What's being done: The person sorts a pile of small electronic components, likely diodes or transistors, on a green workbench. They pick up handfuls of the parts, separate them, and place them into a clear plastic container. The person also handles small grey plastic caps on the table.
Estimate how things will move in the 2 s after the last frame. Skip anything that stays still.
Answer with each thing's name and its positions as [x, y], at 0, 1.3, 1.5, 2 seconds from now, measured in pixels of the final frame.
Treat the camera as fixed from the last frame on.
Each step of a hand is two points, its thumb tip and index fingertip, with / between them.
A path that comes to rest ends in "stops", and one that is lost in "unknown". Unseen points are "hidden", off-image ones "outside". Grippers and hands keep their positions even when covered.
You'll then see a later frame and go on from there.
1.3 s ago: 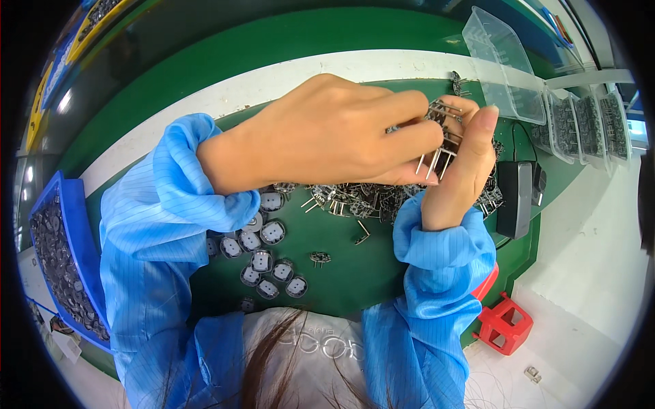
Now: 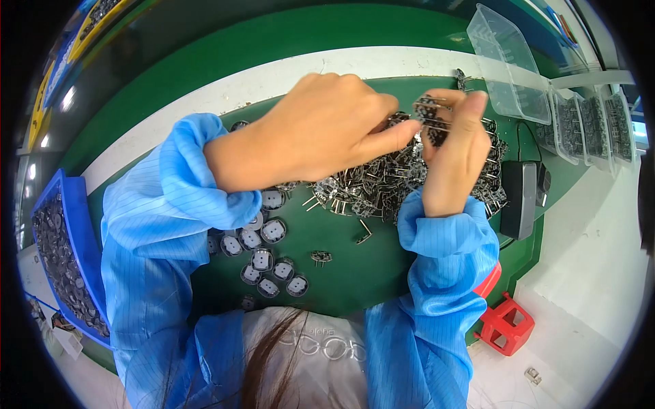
left hand: [403, 131]/[364, 126] [385, 126]/[325, 124] [377, 91]/[312, 97] [364, 79]/[314, 78]
right hand: [492, 96]/[431, 100] [495, 154]/[453, 130] outside outside

